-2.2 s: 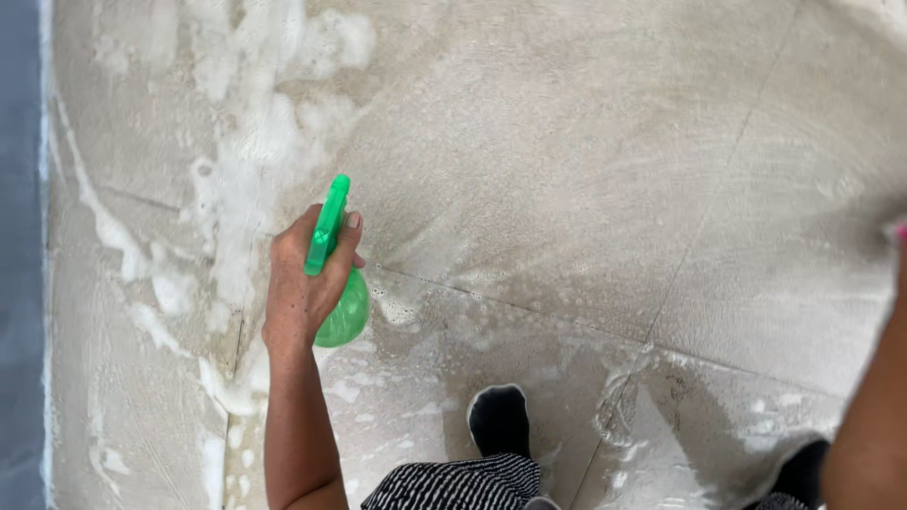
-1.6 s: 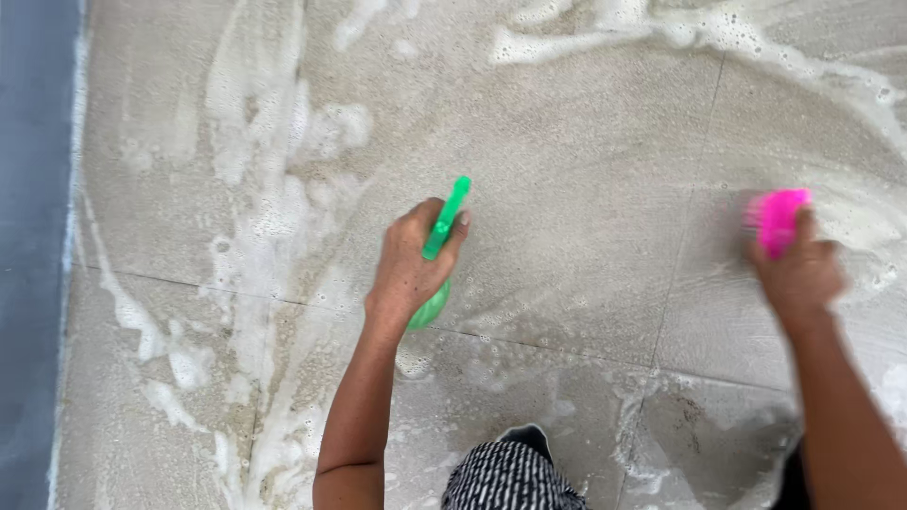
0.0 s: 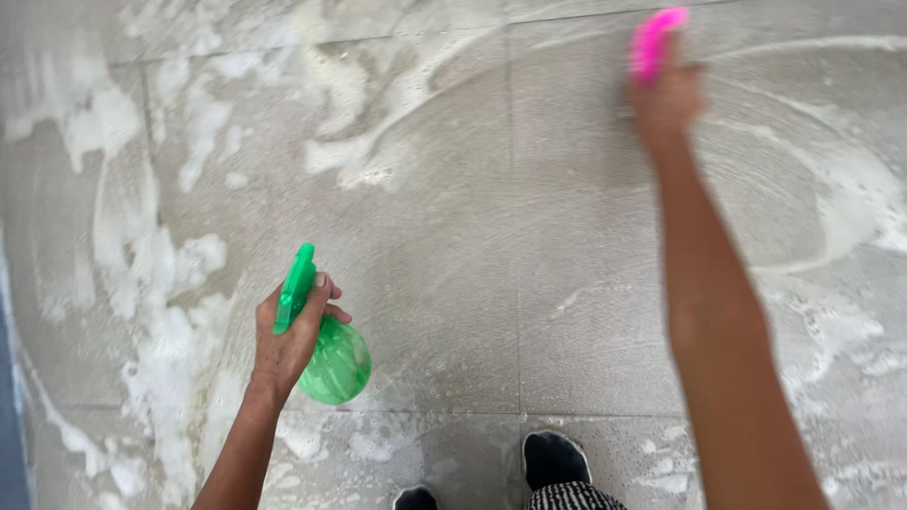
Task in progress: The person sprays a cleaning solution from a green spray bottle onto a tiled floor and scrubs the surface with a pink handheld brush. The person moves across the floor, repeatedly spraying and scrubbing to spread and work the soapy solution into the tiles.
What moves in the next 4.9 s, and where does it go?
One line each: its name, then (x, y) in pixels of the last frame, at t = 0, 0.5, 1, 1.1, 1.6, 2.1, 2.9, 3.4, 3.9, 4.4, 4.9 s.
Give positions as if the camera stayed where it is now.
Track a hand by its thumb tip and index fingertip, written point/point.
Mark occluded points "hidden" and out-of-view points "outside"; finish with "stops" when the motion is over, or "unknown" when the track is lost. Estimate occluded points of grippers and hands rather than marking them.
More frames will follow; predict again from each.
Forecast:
green spray bottle: (322, 337) (256, 422) outside outside (161, 438) (96, 497) outside outside outside outside outside
pink scrub brush: (655, 45) (312, 186) (541, 16) (427, 12) (363, 63) (221, 260) (156, 488) (100, 291) (172, 257) (130, 405) (111, 442)
left hand: (326, 281)/(333, 291) (246, 357)/(257, 363) (167, 487)/(182, 482) (164, 475)/(178, 473) (158, 402)/(171, 405) (88, 463)/(105, 461) outside outside outside outside outside
right hand: (639, 70)/(684, 20) (339, 208)/(313, 173) (524, 50)/outside (415, 40)/outside (360, 86)/(376, 42) (231, 275)/(241, 248) (190, 473)/(158, 470) (135, 321)/(96, 301) (189, 288)/(189, 261) (164, 438)/(129, 422) (145, 450)/(103, 439)

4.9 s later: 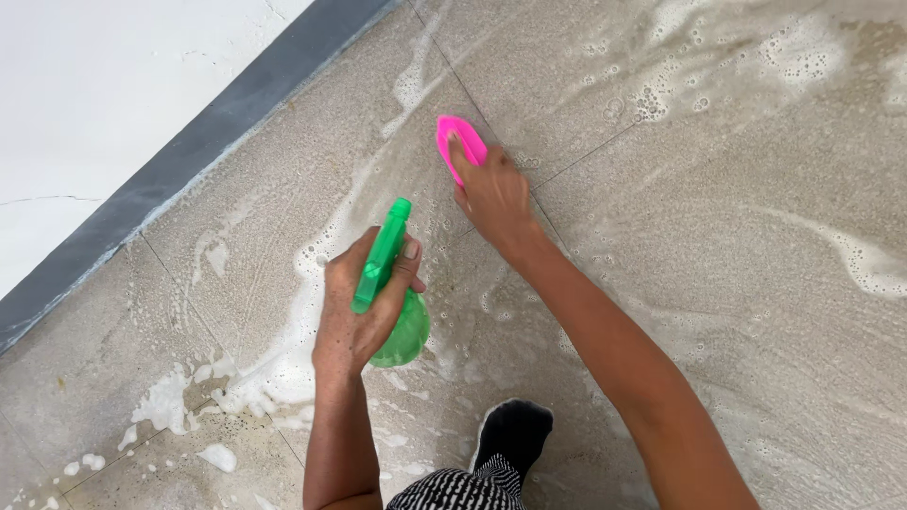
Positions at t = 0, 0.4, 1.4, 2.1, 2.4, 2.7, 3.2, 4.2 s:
green spray bottle: (391, 295) (395, 307) (371, 301) (350, 283) (316, 296) (305, 314) (280, 321) (469, 270)
pink scrub brush: (461, 149) (466, 149) (456, 138) (461, 244) (437, 144) (414, 47) outside hidden
left hand: (417, 246)/(415, 252) (415, 258)/(408, 272) (384, 250)/(381, 261) (360, 234)/(361, 249) (326, 241)/(332, 254) (306, 263)/(314, 271) (280, 262)/(287, 270) (497, 225)/(489, 232)
right hand: (468, 188)/(464, 140) (472, 194)/(470, 147) (462, 187)/(445, 145) (486, 259)/(475, 220) unknown

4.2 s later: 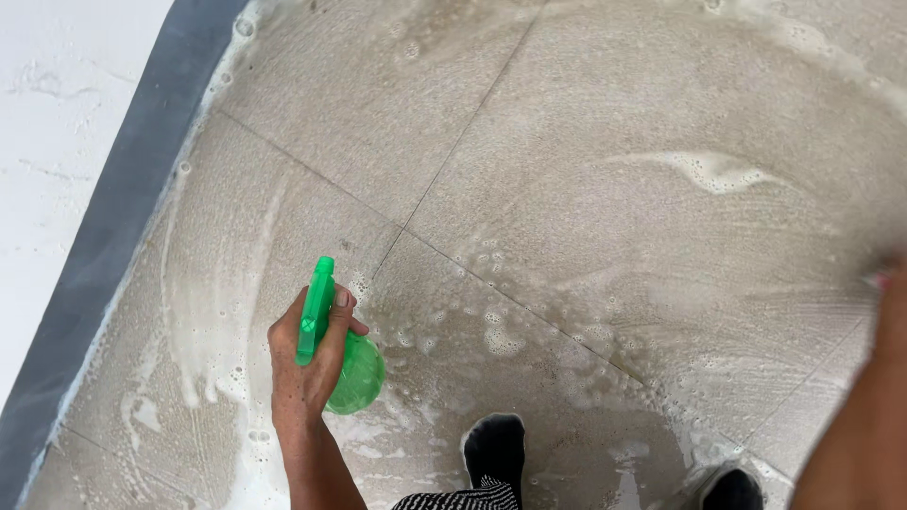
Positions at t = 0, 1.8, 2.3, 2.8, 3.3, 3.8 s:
green spray bottle: (340, 347) outside outside outside outside outside
pink scrub brush: hidden (755, 368) outside outside (899, 411) outside
left hand: (347, 295)/(350, 301) outside outside outside outside outside

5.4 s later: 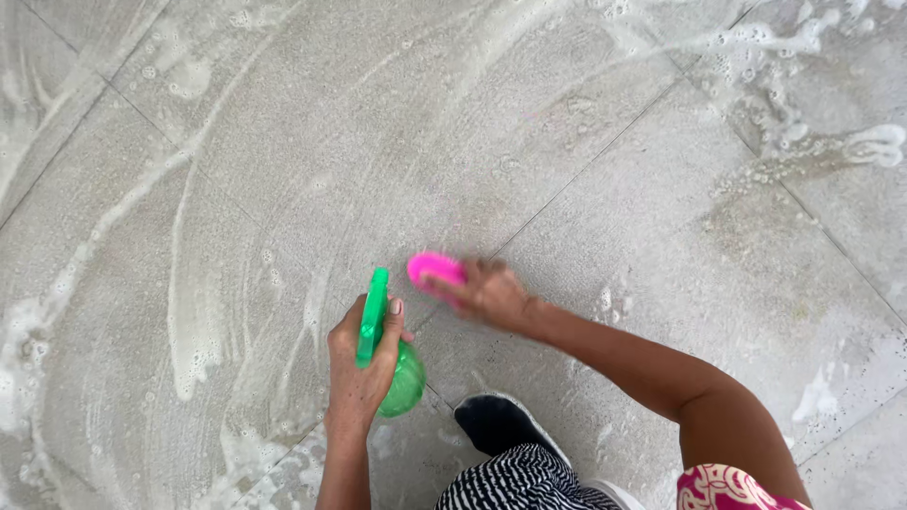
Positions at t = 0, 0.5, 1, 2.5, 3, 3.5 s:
green spray bottle: (390, 353) (321, 398) (284, 410) (201, 502) (227, 483) (222, 479)
pink scrub brush: (439, 276) (522, 86) outside (187, 306) (406, 125) (487, 170)
left hand: (394, 308)/(396, 316) (313, 344)/(323, 350) (269, 360)/(285, 367) (168, 462)/(194, 457) (192, 440)/(216, 437) (168, 434)/(202, 429)
right hand: (489, 246)/(456, 234) (521, 119)/(532, 89) (607, 29)/outside (204, 313)/(200, 285) (408, 135)/(404, 98) (512, 188)/(512, 164)

